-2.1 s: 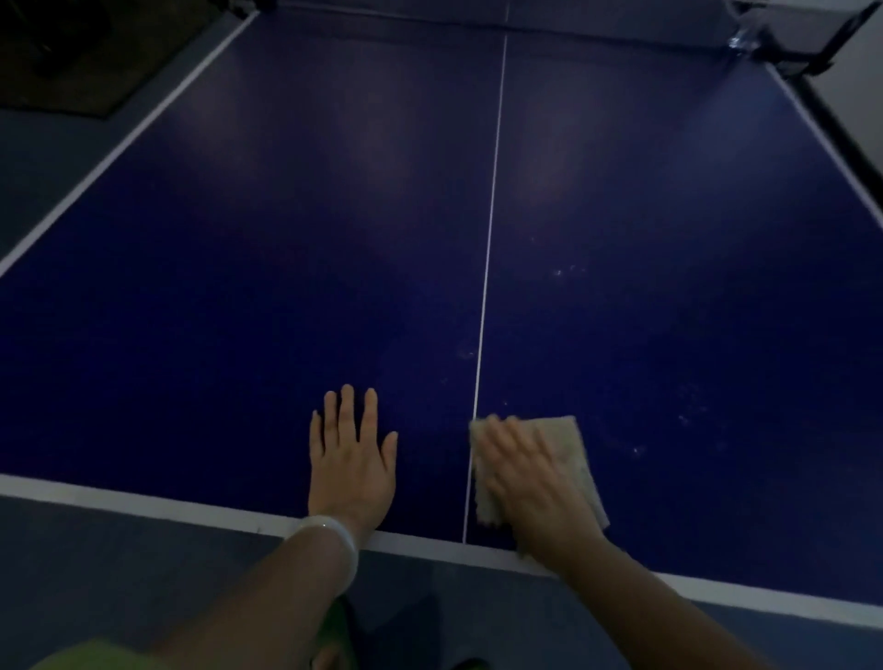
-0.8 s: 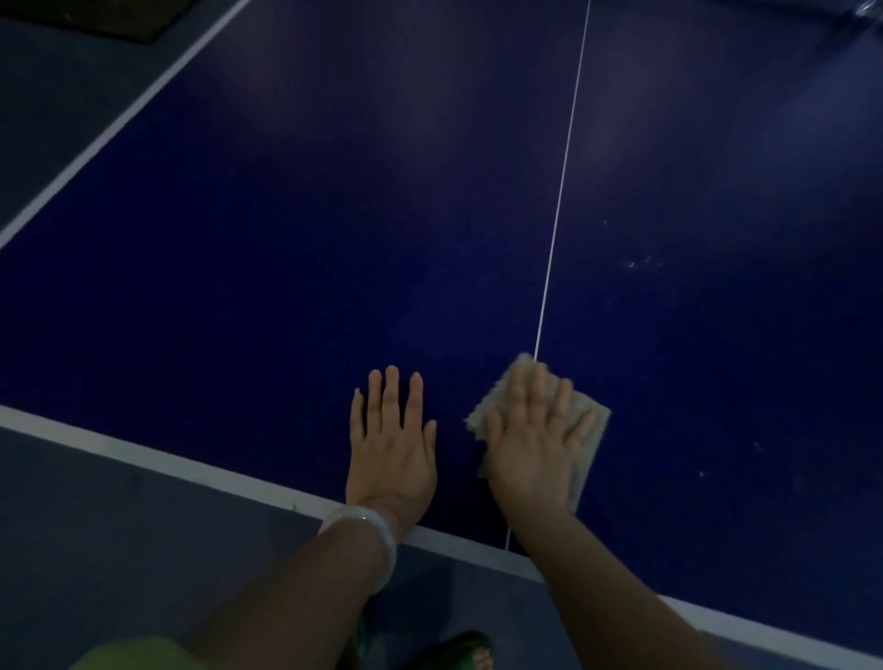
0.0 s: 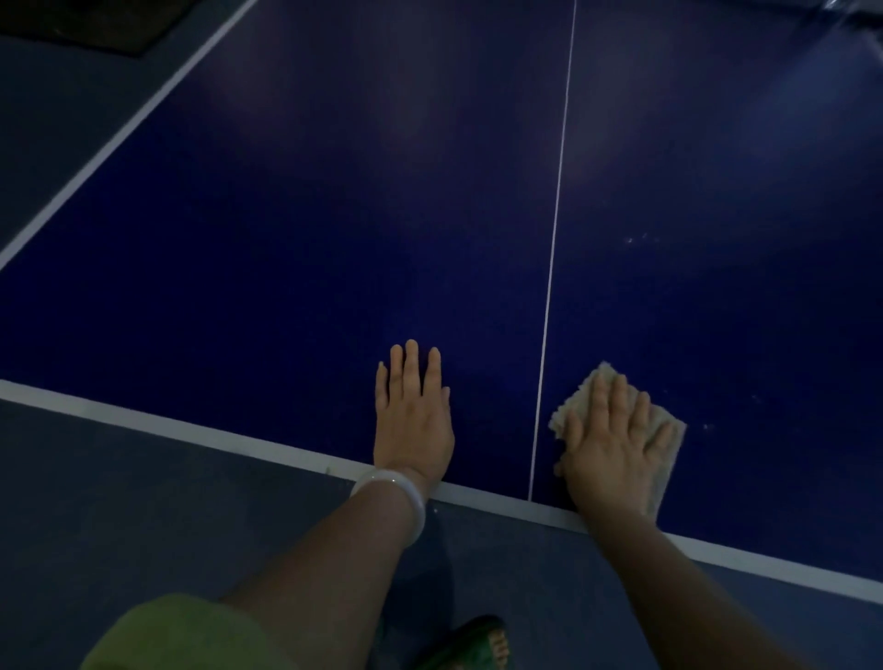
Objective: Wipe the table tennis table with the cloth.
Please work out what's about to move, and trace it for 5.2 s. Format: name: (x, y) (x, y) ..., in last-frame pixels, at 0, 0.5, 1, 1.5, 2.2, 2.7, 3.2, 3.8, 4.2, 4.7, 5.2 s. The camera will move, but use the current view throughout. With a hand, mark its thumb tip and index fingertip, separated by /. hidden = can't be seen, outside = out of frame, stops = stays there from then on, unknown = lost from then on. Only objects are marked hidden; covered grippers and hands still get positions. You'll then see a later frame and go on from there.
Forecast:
gray cleaning cloth: (617, 439) (713, 475) (764, 499) (787, 447) (685, 466) (810, 502) outside outside outside outside outside
left hand: (440, 389)/(427, 353) (537, 395)/(503, 346) (569, 398)/(532, 357) (568, 397)/(532, 354) (567, 398)/(532, 356) (623, 411)/(601, 374) (759, 434)/(699, 383) (760, 430)/(693, 388) (851, 436)/(756, 400) (829, 430)/(745, 411) (828, 432)/(743, 409)
right hand: (580, 416)/(618, 373) (673, 449)/(712, 406) (719, 469)/(777, 433) (734, 420)/(807, 383) (639, 460)/(651, 408) (772, 477)/(789, 435) outside (823, 497)/(882, 424) outside outside (876, 424)/outside

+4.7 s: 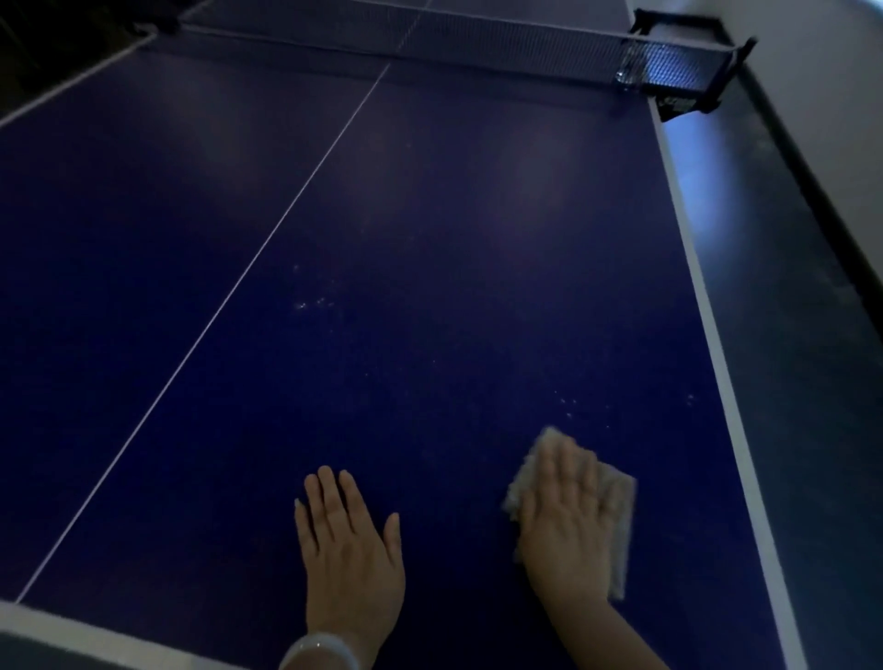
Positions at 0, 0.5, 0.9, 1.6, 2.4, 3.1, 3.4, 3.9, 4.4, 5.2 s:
gray cleaning cloth: (573, 508) (554, 479) (599, 515) outside (713, 568) (663, 427) (644, 429) (632, 404) (595, 419) (532, 335)
left hand: (390, 514)/(340, 489) (391, 516)/(339, 488) (392, 518)/(340, 483) (389, 521)/(337, 484) (511, 556)/(423, 532) (496, 548)/(422, 538) (493, 544)/(419, 541) (498, 539)/(421, 536) (500, 531)/(444, 561) (499, 535)/(441, 563)
right hand: (521, 503)/(559, 439) (506, 501)/(534, 415) (543, 521)/(593, 441) outside/(618, 601) (661, 562)/(679, 491) (627, 478)/(619, 379) (625, 483)/(587, 405) (611, 440)/(577, 388) (590, 457)/(544, 429) (505, 352)/(490, 308)

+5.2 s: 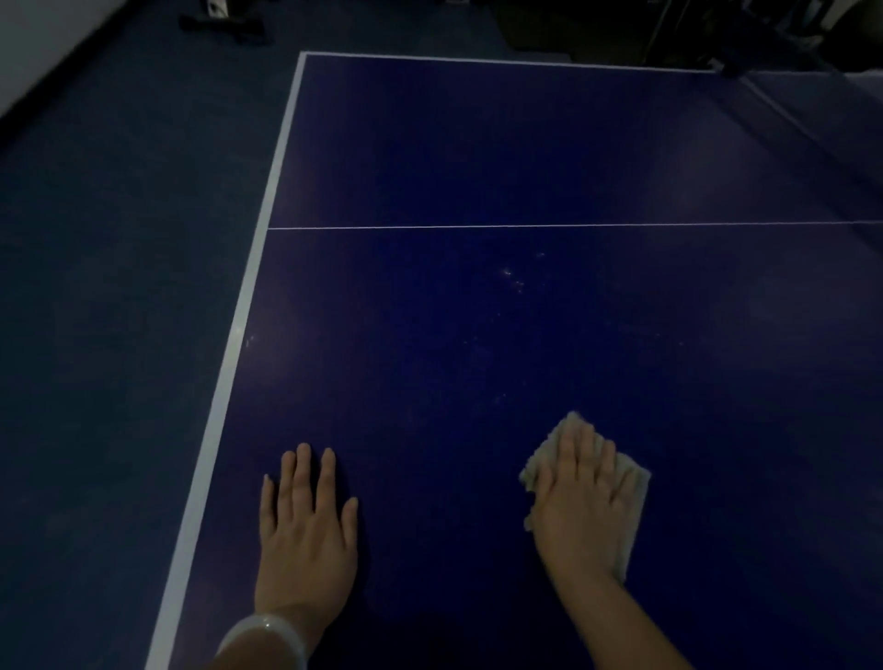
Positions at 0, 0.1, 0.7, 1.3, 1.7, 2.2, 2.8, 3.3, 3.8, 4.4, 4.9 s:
gray cleaning cloth: (586, 492) (510, 507) (454, 456) (463, 457) (527, 415) (555, 371) (565, 306) (499, 259) (513, 342) (598, 452) (604, 478)
left hand: (350, 499)/(322, 455) (349, 497)/(322, 456) (346, 496)/(324, 462) (347, 502)/(324, 461) (347, 501)/(324, 462) (421, 367)/(395, 334) (421, 370)/(397, 345) (421, 371)/(398, 345) (422, 368)/(398, 335) (421, 374)/(396, 342) (530, 561)/(491, 515)
right hand: (551, 467)/(588, 424) (469, 499)/(495, 440) (418, 456)/(435, 395) (430, 457)/(437, 401) (494, 404)/(509, 359) (523, 375)/(537, 320) (530, 304)/(554, 267) (474, 295)/(481, 234) (477, 352)/(478, 298) (554, 443)/(584, 392) (563, 467)/(586, 417)

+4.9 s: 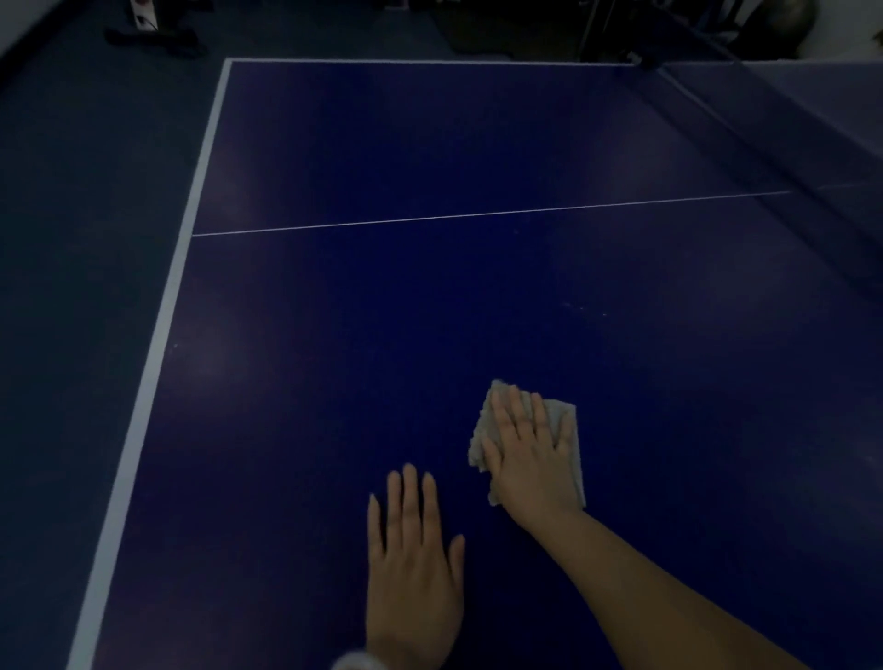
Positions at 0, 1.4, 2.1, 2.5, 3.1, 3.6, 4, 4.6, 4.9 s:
gray cleaning cloth: (528, 443) outside outside (769, 625) (761, 544) (705, 536) (778, 535) (772, 480) (771, 478)
left hand: (457, 528)/(425, 492) (468, 558)/(436, 497) (618, 560)/(555, 514) (612, 562)/(559, 511) (623, 575)/(560, 513) (622, 568)/(559, 510) (620, 569)/(560, 512) (609, 560)/(551, 516) (604, 554)/(546, 522)
right hand: (491, 438)/(508, 388) (717, 642)/(734, 584) (825, 620)/(870, 545) (724, 641)/(705, 556) (715, 570)/(717, 489) (662, 560)/(654, 485) (730, 525)/(764, 466) (736, 465)/(744, 421) (739, 464)/(740, 420)

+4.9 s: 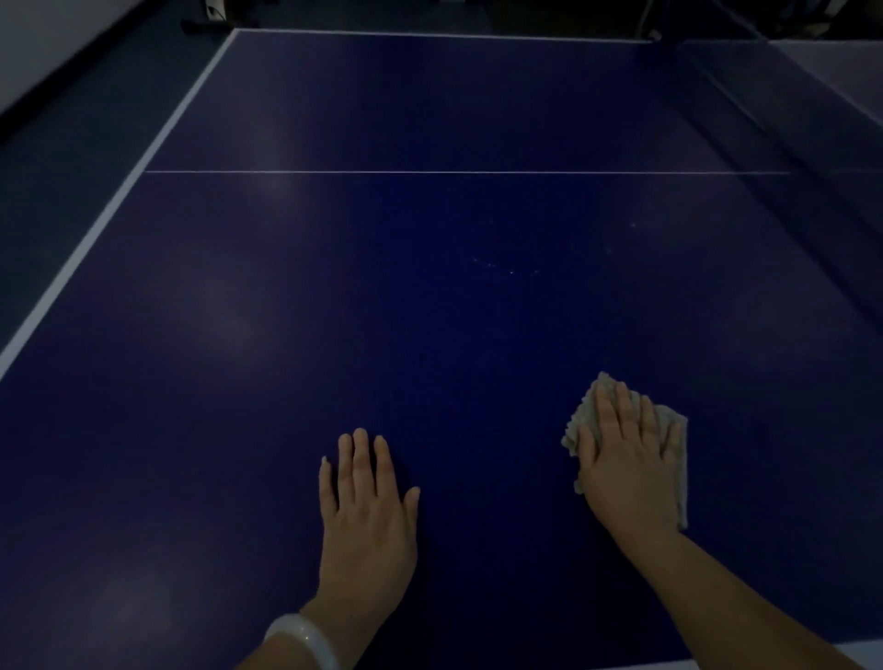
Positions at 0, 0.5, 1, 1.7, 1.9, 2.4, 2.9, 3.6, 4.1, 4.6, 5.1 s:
gray cleaning cloth: (628, 446) (568, 424) (514, 366) (470, 299) (540, 269) (544, 296) (509, 256) (538, 227) (625, 213) (652, 244) (668, 308)
left hand: (410, 486)/(378, 455) (422, 342)/(394, 308) (411, 340)/(393, 307) (412, 339)/(394, 312) (409, 336)/(391, 303) (459, 286)/(431, 257) (458, 279)/(430, 259) (458, 282)/(431, 271) (461, 274)/(430, 251) (460, 277)/(429, 252) (455, 280)/(427, 255)
right hand: (595, 427)/(613, 384) (529, 411)/(551, 362) (478, 365)/(494, 313) (438, 320)/(442, 258) (511, 268)/(519, 228) (515, 295)/(518, 258) (478, 255)/(487, 217) (501, 234)/(526, 190) (594, 202)/(622, 188) (616, 246)/(646, 212) (631, 303)/(666, 265)

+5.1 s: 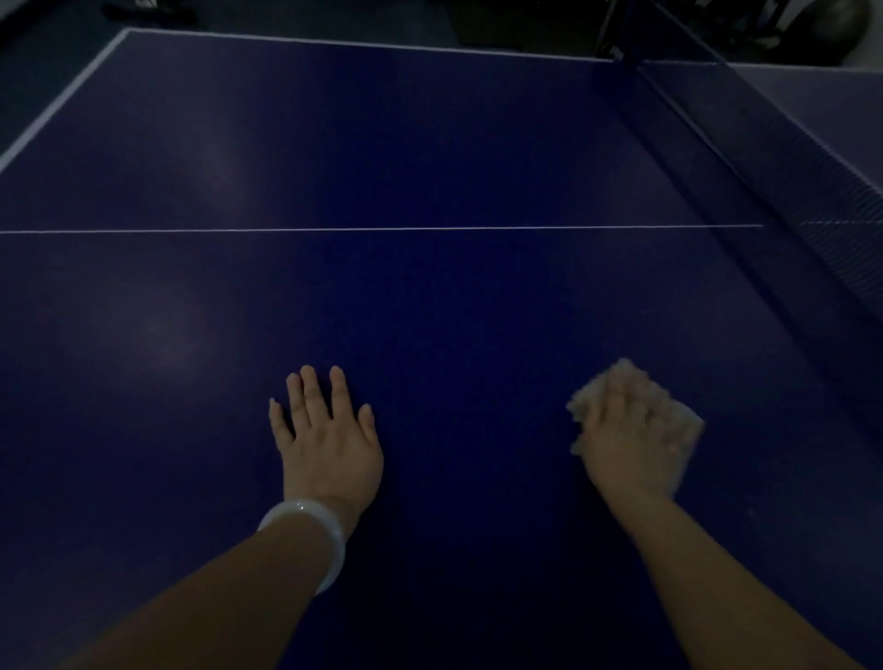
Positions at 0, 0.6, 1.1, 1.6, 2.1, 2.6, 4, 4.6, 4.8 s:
gray cleaning cloth: (636, 427) (600, 498) (627, 597) outside outside outside outside outside outside
left hand: (360, 404)/(326, 365) (407, 501)/(382, 445) (491, 656)/(449, 573) (491, 660)/(456, 571) (489, 655)/(456, 572) (610, 661)/(582, 582) outside/(650, 586) (724, 669)/(640, 595) outside/(749, 601)
right hand: (591, 416)/(633, 369) (564, 470)/(590, 426) (572, 594)/(582, 519) outside outside outside outside outside outside

